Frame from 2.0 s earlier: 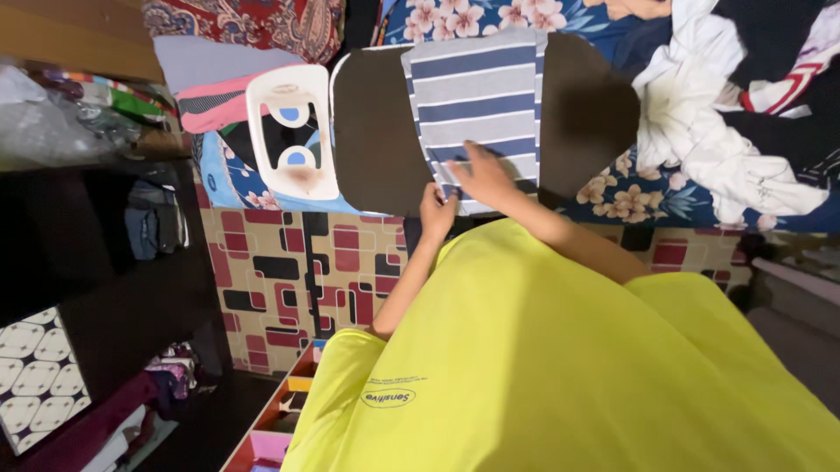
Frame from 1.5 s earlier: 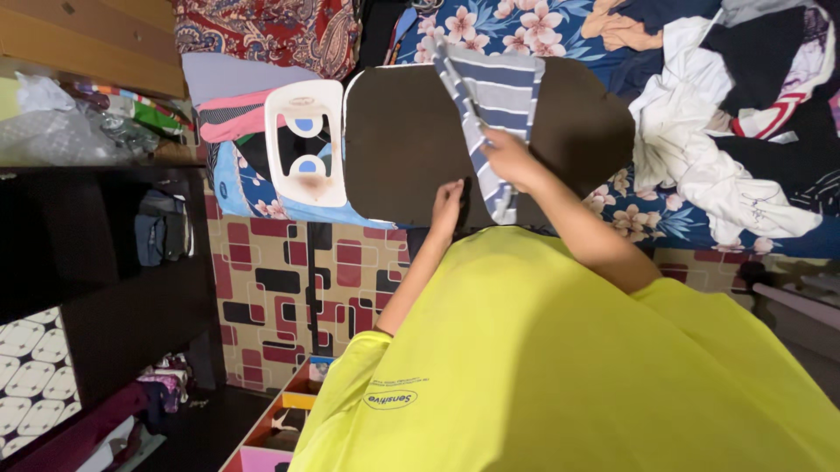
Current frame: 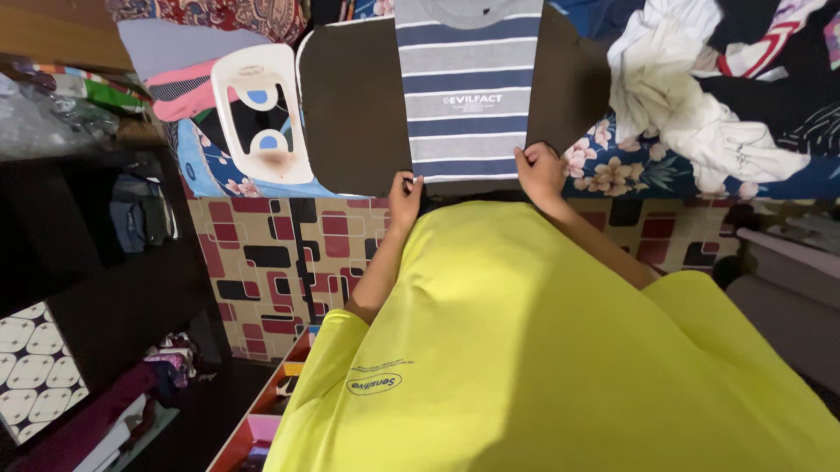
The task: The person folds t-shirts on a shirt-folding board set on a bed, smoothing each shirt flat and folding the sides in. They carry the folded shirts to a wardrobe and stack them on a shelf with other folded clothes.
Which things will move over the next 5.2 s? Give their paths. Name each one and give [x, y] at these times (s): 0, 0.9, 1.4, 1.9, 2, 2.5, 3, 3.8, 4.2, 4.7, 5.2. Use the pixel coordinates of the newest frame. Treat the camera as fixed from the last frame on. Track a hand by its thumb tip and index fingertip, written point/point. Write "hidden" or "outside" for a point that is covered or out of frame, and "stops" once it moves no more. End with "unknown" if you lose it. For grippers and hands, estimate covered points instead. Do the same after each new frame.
grey and navy striped t-shirt: [467, 87] [470, 96] [465, 86] [465, 86] [465, 86] [462, 84] [456, 88] [346, 204] [301, 273] [261, 307] [167, 296]
left hand: [424, 168]/[416, 168] [429, 168]/[415, 150] [484, 171]/[494, 149] [440, 186]/[454, 168] [422, 182]/[428, 172] [426, 68]/[403, 63] [408, 82]/[404, 67] [302, 235]/[302, 221] [271, 308]/[271, 296] [250, 343]/[252, 333] [145, 344]/[149, 334]
right hand: [515, 149]/[528, 154] [520, 179]/[537, 176] [483, 109]/[480, 83] [509, 26]/[518, 11] [509, 30]/outside [505, 82]/[528, 76] [480, 76]/[500, 63] [381, 188]/[373, 176] [319, 246]/[310, 237] [252, 278]/[247, 275] [140, 261]/[154, 256]

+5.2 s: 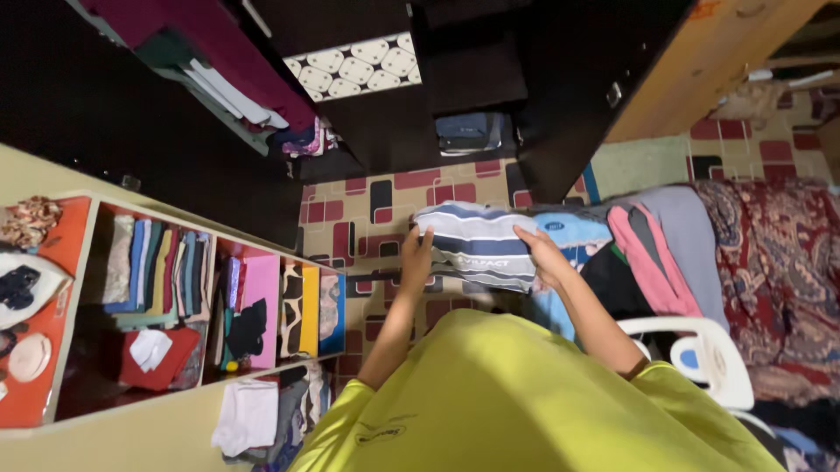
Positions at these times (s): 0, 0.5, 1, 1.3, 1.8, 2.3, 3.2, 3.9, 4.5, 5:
grey and navy striped t-shirt: [476, 246] [499, 73] outside outside outside outside outside outside stops
left hand: [430, 229]/[433, 224] [440, 53]/[436, 65] outside outside outside outside outside outside outside outside
right hand: [516, 227]/[509, 227] [548, 46]/[539, 43] outside outside outside outside outside outside outside outside

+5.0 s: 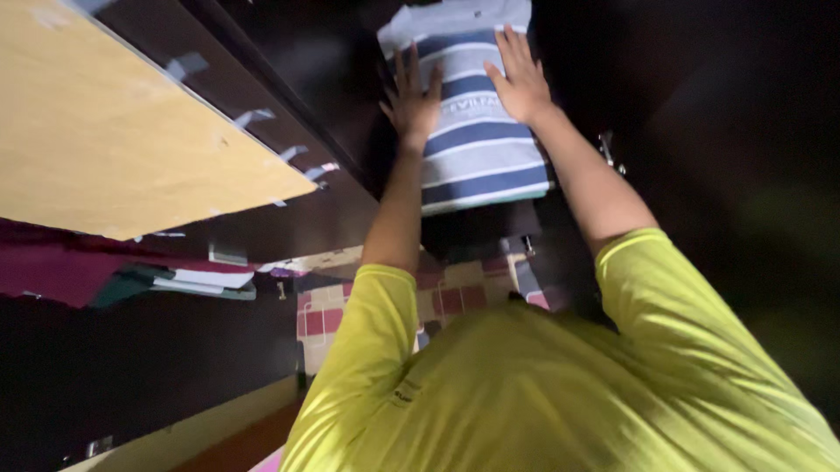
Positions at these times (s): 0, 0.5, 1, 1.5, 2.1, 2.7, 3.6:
left hand: [447, 58]/[410, 26] [506, 185]/[514, 155] [462, 261]/[468, 241] [505, 296]/[515, 283] [617, 433]/[636, 427] outside outside
right hand: [479, 61]/[495, 21] [515, 184]/[521, 148] [551, 253]/[555, 231] [620, 332]/[612, 304] outside outside outside

